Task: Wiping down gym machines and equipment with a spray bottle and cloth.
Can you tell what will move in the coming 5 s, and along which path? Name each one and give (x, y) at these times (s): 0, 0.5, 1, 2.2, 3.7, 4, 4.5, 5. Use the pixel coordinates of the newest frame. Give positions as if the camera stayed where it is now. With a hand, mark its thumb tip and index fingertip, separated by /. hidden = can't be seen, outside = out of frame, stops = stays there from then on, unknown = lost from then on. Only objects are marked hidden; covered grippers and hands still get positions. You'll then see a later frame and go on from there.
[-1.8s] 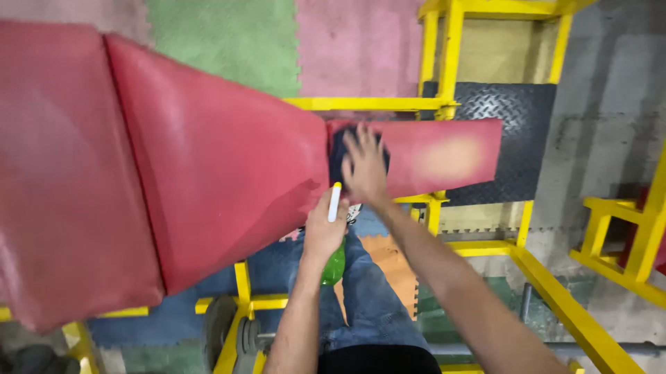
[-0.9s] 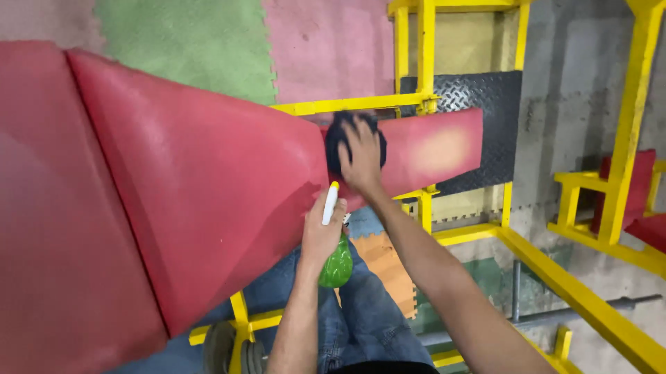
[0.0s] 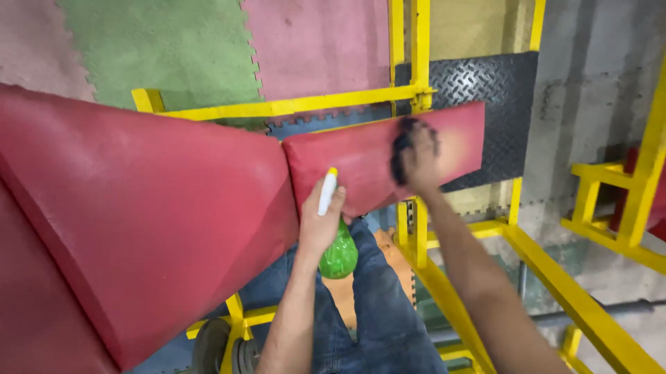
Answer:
green spray bottle with white and yellow nozzle: (334, 225) (386, 209) (426, 204) (447, 191) (388, 238) (359, 270) (331, 310) (342, 308)
dark navy cloth: (412, 151) (434, 142) (452, 157) (474, 128) (404, 173) (441, 167) (396, 188) (353, 213)
left hand: (343, 189)/(338, 175) (399, 174)/(392, 166) (444, 173)/(434, 173) (462, 166)/(454, 162) (399, 209)/(395, 216) (372, 240)/(367, 247) (339, 283)/(340, 284) (337, 281)/(331, 270)
right hand: (404, 150)/(413, 127) (424, 148)/(430, 121) (441, 160)/(448, 142) (461, 130)/(464, 113) (389, 188)/(390, 166) (438, 163)/(451, 151) (390, 194)/(401, 176) (344, 223)/(350, 207)

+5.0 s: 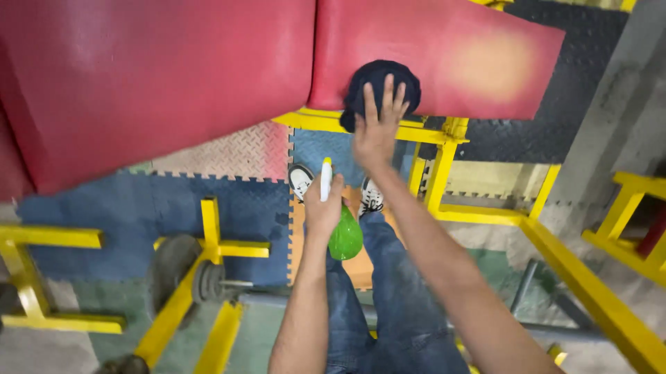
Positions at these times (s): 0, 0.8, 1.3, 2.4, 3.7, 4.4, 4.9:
green spray bottle with white and yellow nozzle: (337, 212) (344, 200) (319, 195) (279, 188) (297, 189) (327, 183) (340, 182)
dark navy cloth: (381, 95) (404, 136) (338, 127) (277, 109) (332, 128) (363, 132) (337, 120)
left hand: (340, 176)/(335, 167) (349, 174)/(350, 176) (315, 172)/(317, 172) (264, 168)/(267, 167) (290, 168)/(290, 164) (327, 162)/(324, 158) (343, 161)/(341, 157)
right hand: (366, 109)/(380, 81) (392, 144)/(393, 120) (345, 134)/(329, 122) (274, 115)/(260, 105) (332, 137)/(319, 126) (366, 144)/(359, 122) (332, 134)/(330, 117)

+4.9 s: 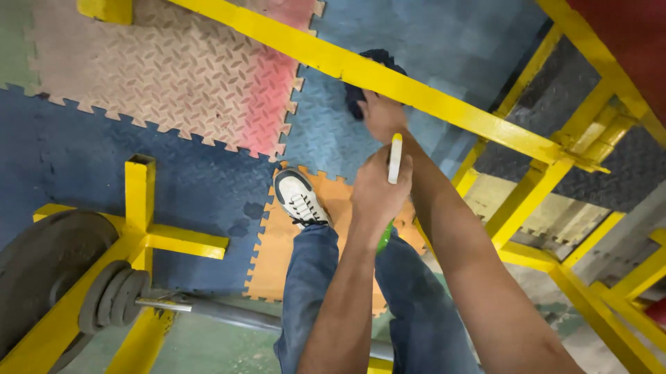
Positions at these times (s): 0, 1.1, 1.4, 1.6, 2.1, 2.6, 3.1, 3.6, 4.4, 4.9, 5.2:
green spray bottle with white and yellow nozzle: (388, 193) (510, 233) (528, 251) (519, 263) (523, 281) (549, 307) (512, 353) outside hidden hidden hidden
dark navy cloth: (375, 83) (517, 198) (517, 175) (494, 214) (525, 191) (464, 295) (491, 311) (487, 318) outside outside outside
left hand: (406, 156)/(398, 147) (551, 209)/(542, 190) (565, 234)/(556, 222) (563, 248)/(553, 226) (552, 274)/(548, 251) (593, 286)/(570, 284) (549, 352)/(542, 328) outside outside unknown
right hand: (361, 104)/(365, 76) (525, 200)/(534, 184) (536, 174)/(557, 173) (510, 214)/(506, 214) (506, 190)/(565, 181) (448, 285)/(466, 276) (478, 303)/(496, 299) (476, 307)/(495, 303) outside outside outside

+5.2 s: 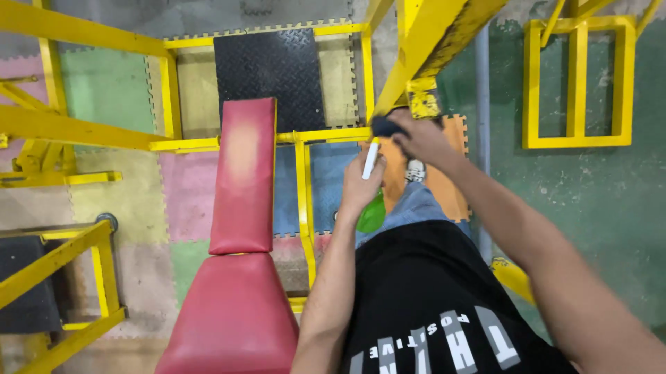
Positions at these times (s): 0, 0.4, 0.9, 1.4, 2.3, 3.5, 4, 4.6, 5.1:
green spray bottle with white and yellow nozzle: (370, 188) (407, 165) (453, 164) (455, 155) (430, 135) (421, 117) (418, 121) (428, 123) (469, 100)
dark navy cloth: (389, 127) (447, 116) (406, 90) (415, 90) (395, 98) (390, 99) (387, 102) (393, 97) (447, 31)
left hand: (383, 158)/(381, 148) (415, 133)/(412, 131) (453, 132)/(444, 131) (455, 123)/(447, 123) (426, 115)/(413, 112) (420, 111)/(408, 107) (416, 113)/(407, 112) (430, 109)/(417, 110) (469, 75)/(451, 79)
right hand: (395, 135)/(393, 115) (439, 118)/(436, 110) (410, 82)/(396, 85) (420, 91)/(410, 72) (403, 114)/(393, 91) (401, 106)/(383, 90) (393, 111)/(380, 96) (401, 104)/(383, 89) (462, 41)/(444, 14)

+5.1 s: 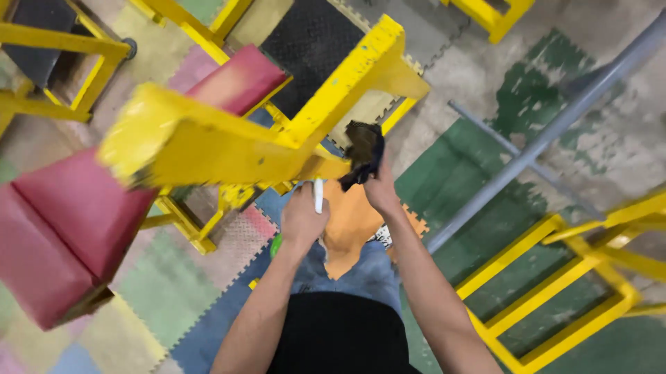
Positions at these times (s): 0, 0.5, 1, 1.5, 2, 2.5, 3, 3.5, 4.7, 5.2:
green spray bottle with white and yellow nozzle: (303, 216) (300, 220) (294, 206) (294, 192) (344, 153) (401, 120) (416, 105) (420, 106) (411, 109) (442, 115)
dark navy cloth: (363, 153) (318, 115) (315, 113) (331, 83) (382, 40) (402, 64) (411, 70) (412, 71) (412, 98) (468, 126)
left hand: (323, 200)/(312, 189) (310, 190)/(303, 182) (310, 177)/(310, 166) (312, 165)/(316, 163) (363, 118)/(363, 110) (413, 95)/(404, 93) (424, 87)/(418, 85) (428, 95)/(418, 98) (419, 98)/(417, 92) (454, 109)/(454, 104)
right hand: (368, 172)/(372, 139) (326, 133)/(294, 100) (331, 146)/(295, 116) (337, 115)/(300, 83) (389, 52)/(384, 9) (400, 83)/(404, 48) (408, 84)/(404, 54) (410, 88)/(405, 62) (419, 98)/(413, 93) (476, 127)/(470, 119)

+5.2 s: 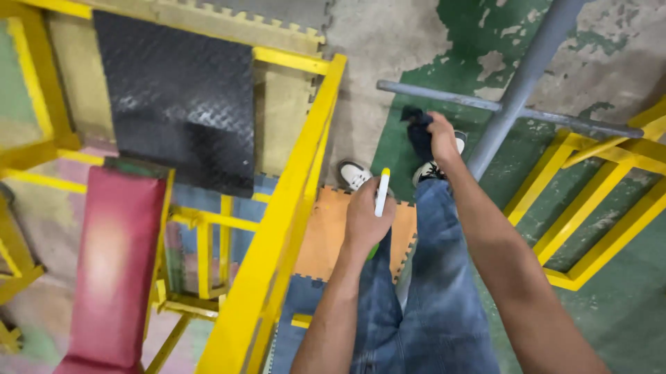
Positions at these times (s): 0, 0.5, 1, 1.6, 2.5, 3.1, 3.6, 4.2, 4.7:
green spray bottle with white and yellow nozzle: (376, 216) (388, 174) (419, 152) (447, 144) (540, 109) (573, 72) (566, 31) (574, 48) (566, 120)
dark navy cloth: (418, 131) (415, 91) (465, 96) (468, 98) (567, 9) (562, 27) (545, 49) (537, 75) (559, 120)
left hand: (387, 197)/(383, 181) (395, 162)/(389, 149) (428, 138)/(424, 128) (457, 130)/(453, 117) (553, 95)/(549, 78) (591, 55)/(586, 46) (588, 12)/(580, 4) (595, 32)/(586, 22) (583, 104)/(577, 92)
right hand: (429, 128)/(416, 117) (395, 106)/(406, 79) (461, 112)/(456, 88) (468, 116)/(458, 87) (547, 33)/outside (543, 51)/(541, 23) (519, 73)/(555, 41) (529, 85)/(560, 65) (548, 141)/(543, 111)

